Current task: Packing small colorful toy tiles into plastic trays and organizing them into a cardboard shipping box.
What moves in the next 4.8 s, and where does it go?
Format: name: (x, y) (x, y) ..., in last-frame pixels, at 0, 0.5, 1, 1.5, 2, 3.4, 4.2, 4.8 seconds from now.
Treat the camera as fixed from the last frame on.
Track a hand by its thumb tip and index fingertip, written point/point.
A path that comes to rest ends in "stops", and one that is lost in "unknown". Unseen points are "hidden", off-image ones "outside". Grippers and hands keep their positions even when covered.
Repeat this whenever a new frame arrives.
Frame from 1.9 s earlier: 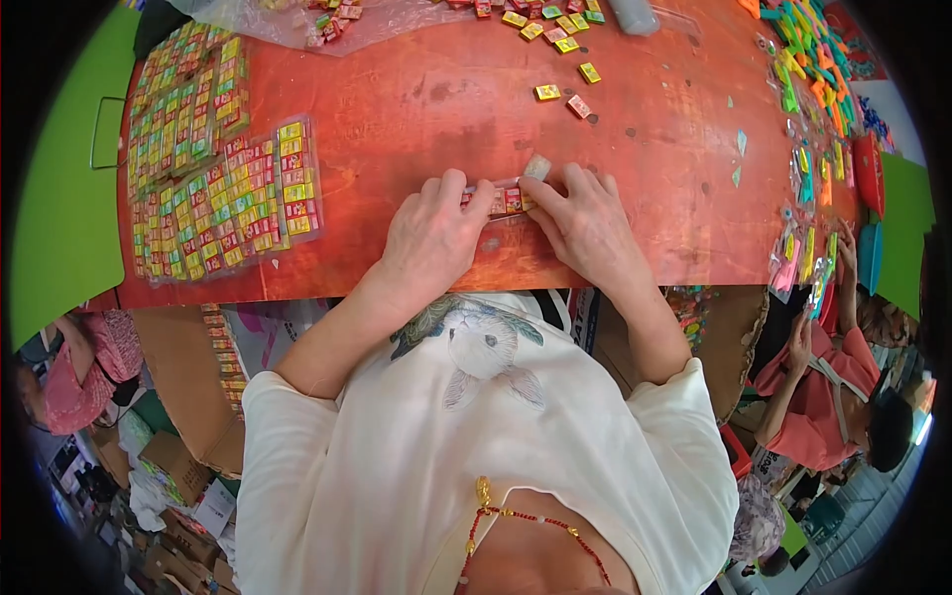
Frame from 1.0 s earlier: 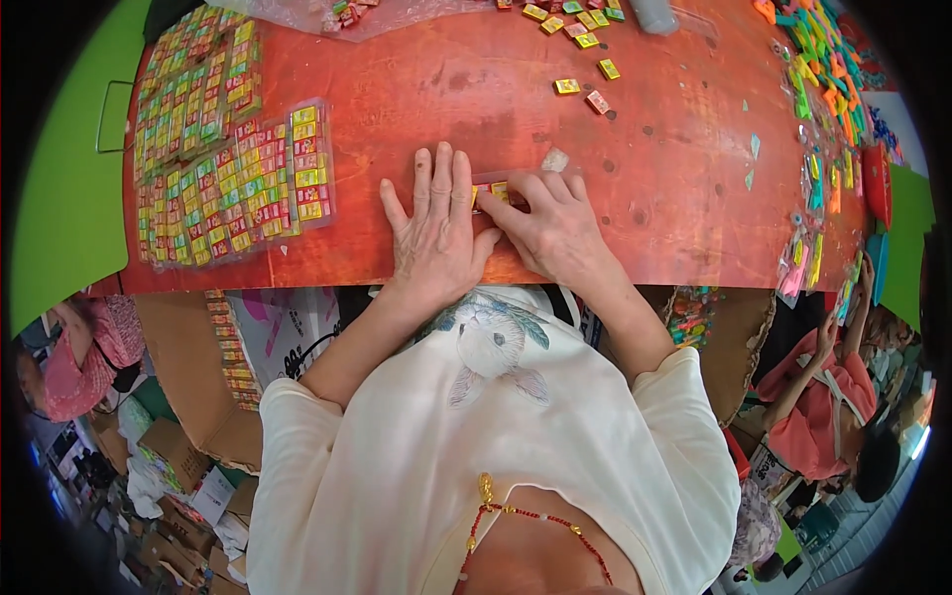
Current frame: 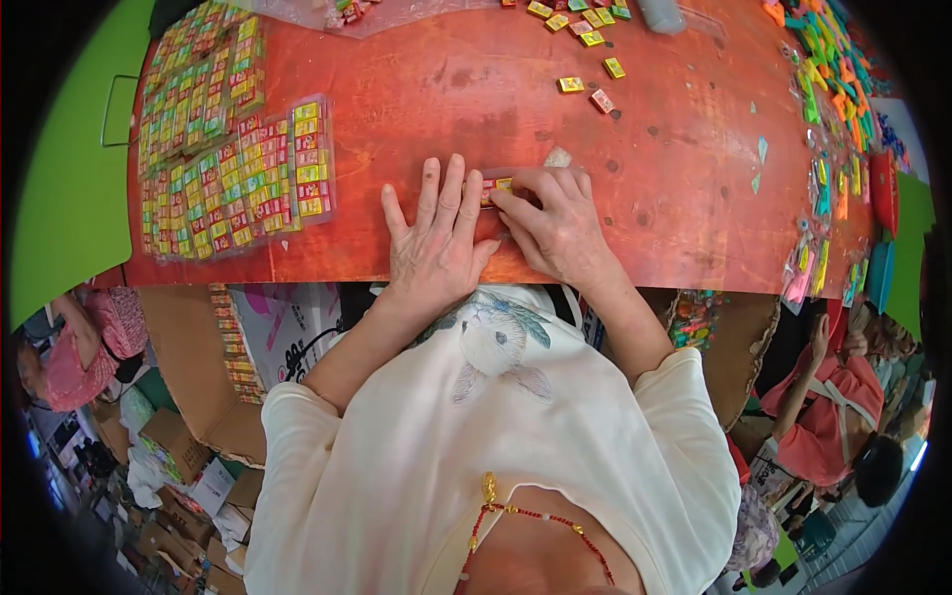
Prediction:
clear plastic tray of tiles: (498, 190) (520, 187) (298, 159) stops
left hand: (486, 248)/(474, 175) (519, 212)/(537, 165) (321, 156)/(291, 121) (405, 152)/(383, 95) (499, 19)/outside (489, 95)/(484, 51) (497, 99)/(493, 52) (500, 87)/(494, 44)
right hand: (515, 216)/(500, 189) (611, 173)/(604, 157) (603, 174)/(595, 158) (588, 147)/(611, 105) (513, 43)/(524, 7) outside outside (667, 122)/(676, 105)

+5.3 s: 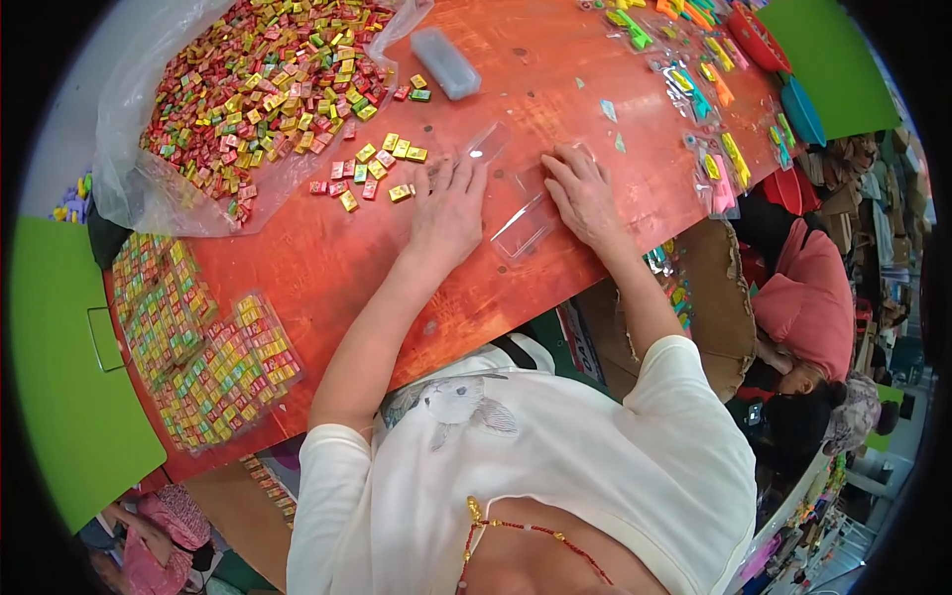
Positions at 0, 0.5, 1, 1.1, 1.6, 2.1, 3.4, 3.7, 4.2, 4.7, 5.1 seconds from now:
clear plastic tray: (473, 161) (438, 244) (349, 264) stops
clear plastic tray: (550, 174) (484, 262) (448, 273) stops
yellow toy tile: hidden (351, 198) (353, 197) (358, 199) (379, 220) (379, 220) (379, 220) (379, 220) (377, 222) hidden hidden
yellow toy tile: (399, 192) (399, 192) (399, 192) (398, 190) (393, 196) (393, 196) (393, 196) (393, 196) (391, 197) (392, 197) (370, 209)
pink toy tile: (423, 186) (423, 186) hidden hidden hidden (414, 187) (383, 210) (383, 210) (383, 211) (376, 213) (371, 214)
left hand: (476, 201)/(478, 167) (433, 268)/(443, 238) (353, 210)/(341, 198) (359, 213)/(346, 201) (346, 208)/(339, 195) (376, 241)/(355, 226) (357, 254)/(339, 221) (353, 266)/(332, 231) (378, 246)/(357, 228) (389, 219)/(375, 200) (362, 225)/(350, 214)
right hand: (549, 185)/(549, 158) (482, 280)/(470, 251) (419, 192)/(412, 171) (410, 195)/(405, 177) (409, 184)/(411, 169) (418, 192)/(425, 181) (408, 199)/(394, 181) (412, 199)/(388, 177) (408, 204)/(390, 179) (404, 203)/(386, 184) (368, 188)/(368, 171)

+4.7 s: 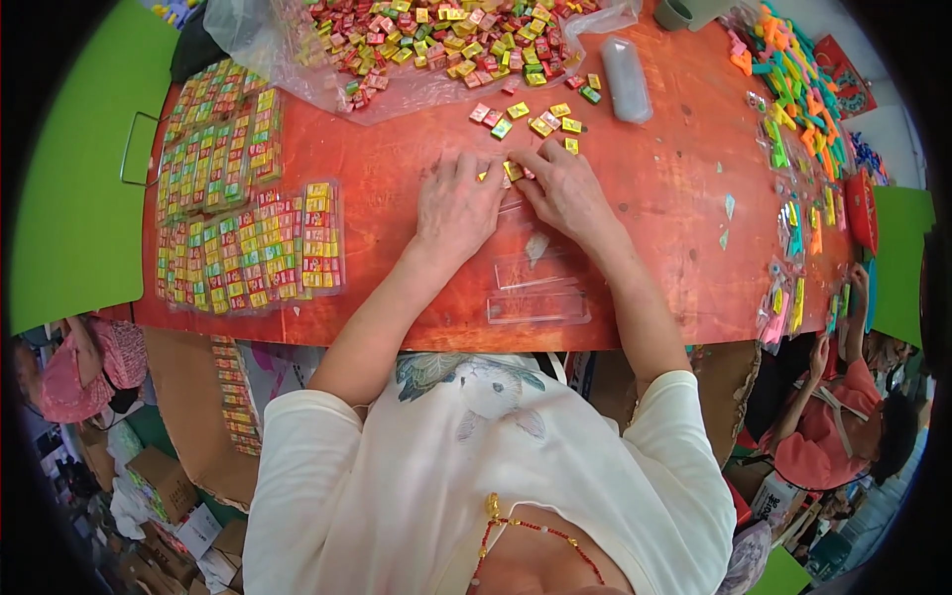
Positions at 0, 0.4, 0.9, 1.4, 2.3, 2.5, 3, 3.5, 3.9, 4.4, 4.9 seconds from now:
clear plastic tray: (509, 217) (509, 217) (509, 217) (509, 217) (482, 228) (477, 226) (476, 225) (480, 221) (495, 215) (495, 205) (279, 227)
green toy tile: (501, 128) (499, 130) (519, 158) (517, 163) (531, 207) hidden hidden hidden (543, 208) (543, 193) (293, 177)
yellow toy tile: (513, 170) (488, 169) (490, 168) (490, 166) (506, 212) (506, 211) (511, 210) (515, 209) (518, 209) hidden hidden
pink toy tile: (493, 176) (487, 175) (479, 173) (478, 170) (489, 207) (492, 216) (496, 214) (500, 212) (503, 211) hidden hidden
left hand: (503, 189)/(500, 164) (475, 181)/(469, 163) (476, 183)/(474, 162) (464, 179)/(463, 166) (487, 253)/(467, 184) (480, 242)/(451, 175) (440, 226)/(424, 175) (460, 239)/(451, 191) (475, 244)/(449, 182) (508, 219)/(519, 179) (300, 229)/(276, 194)
right hand: (524, 183)/(518, 155) (500, 150)/(507, 134) (526, 161)/(519, 144) (507, 175)/(504, 151) (522, 235)/(512, 217) (522, 234)/(514, 214) (495, 243)/(473, 219) (493, 241)/(476, 219) (559, 201)/(553, 175) (569, 195)/(561, 175) (573, 196)/(561, 176)

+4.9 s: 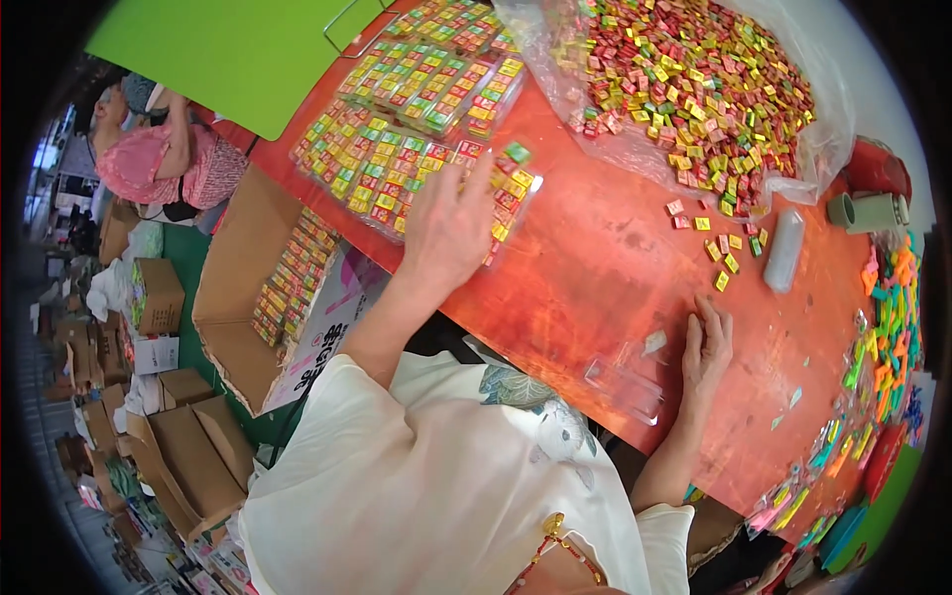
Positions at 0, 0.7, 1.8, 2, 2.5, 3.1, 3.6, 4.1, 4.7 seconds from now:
clear plastic tray: (485, 186) (455, 194) (455, 194) (455, 194) (455, 194) (455, 194) hidden hidden hidden
yellow toy tile: hidden hidden (686, 225) (686, 225) (684, 220) (642, 237) (633, 240) hidden hidden
left hand: (488, 198)/(490, 154) (521, 222)/(524, 180) (648, 235)/(660, 214) (646, 224)/(655, 209) (672, 224)/(679, 208) (629, 244)/(633, 222) (623, 245)/(630, 224) (648, 260)/(656, 229) (663, 265)/(676, 245)
right hand: (698, 319)/(700, 297) (689, 314)/(695, 298) (692, 273)/(701, 264) (678, 250)/(690, 238) (685, 257)/(696, 240) (681, 280)/(692, 259) (651, 265)/(660, 240) (688, 288)/(705, 266) (686, 280)/(692, 258)

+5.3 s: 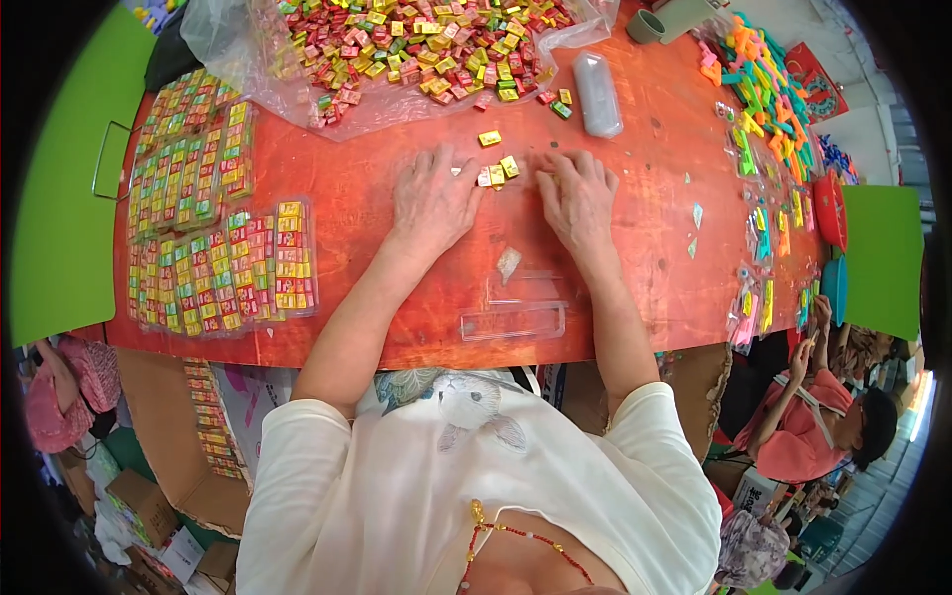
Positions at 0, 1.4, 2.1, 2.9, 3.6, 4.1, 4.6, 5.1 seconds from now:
clear plastic tray: (525, 289) (525, 289) (510, 270) (486, 234) (479, 230) (478, 233) (462, 239) (469, 235)
clear plastic tray: (513, 321) (513, 321) (484, 296) (475, 275) stops
green toy tile: hidden (525, 169) (525, 169) (525, 169) (509, 179) (513, 223) hidden hidden
yellow toy tile: (497, 174) (497, 174) (497, 174) (497, 174) (493, 181) (488, 226) hidden hidden
yellow toy tile: (509, 167) (509, 167) (509, 167) (509, 167) (501, 179) (501, 223) hidden hidden
pink toy tile: (483, 177) (482, 179) (482, 179) (482, 179) (481, 184) (473, 233) hidden hidden
pink toy tile: (467, 178) (467, 178) (467, 178) (467, 178) (464, 212) (462, 237) hidden hidden
left hand: (475, 189)/(470, 171) (440, 210)/(433, 164) (450, 202)/(444, 161) (460, 202)/(459, 165) (468, 195)/(473, 168) (449, 248)/(450, 209) (439, 268)/(437, 224) (458, 290)/(435, 223)
right hand: (540, 177)/(547, 158) (547, 187)/(550, 155) (496, 293)/(475, 272) (528, 219)/(523, 196) (506, 188)/(500, 168) (507, 234)/(498, 205) (498, 236)/(484, 215) (513, 250)/(489, 219)

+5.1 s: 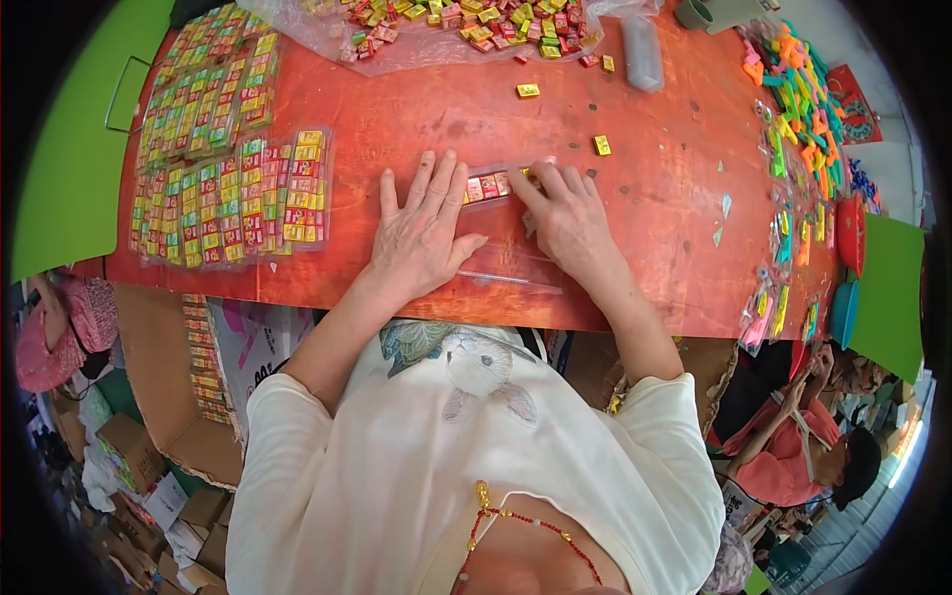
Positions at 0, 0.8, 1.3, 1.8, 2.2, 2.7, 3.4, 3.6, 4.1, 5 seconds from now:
clear plastic tray: (495, 184) (467, 151) (397, 96) (248, 69) (256, 80) stops
clear plastic tray: (509, 271) (509, 271) (509, 271) (509, 271) (490, 263) (500, 178) stops
left hand: (476, 240)/(461, 167) (474, 186)/(483, 142) (406, 122)/(395, 74) (268, 62)/(248, 58) (462, 232)/(467, 166) (487, 47)/(492, 14) (446, 113)/(455, 75) (459, 133)/(475, 100) (442, 168)/(436, 150) (465, 169)/(466, 137)
right hand: (539, 205)/(518, 169) (523, 159)/(519, 134) (537, 143)/(527, 123) (531, 142)/(523, 126) (505, 261)/(504, 210) (503, 123)/(506, 88) (534, 138)/(538, 110) (506, 146)/(510, 119) (512, 179)/(505, 149) (511, 172)/(510, 147)

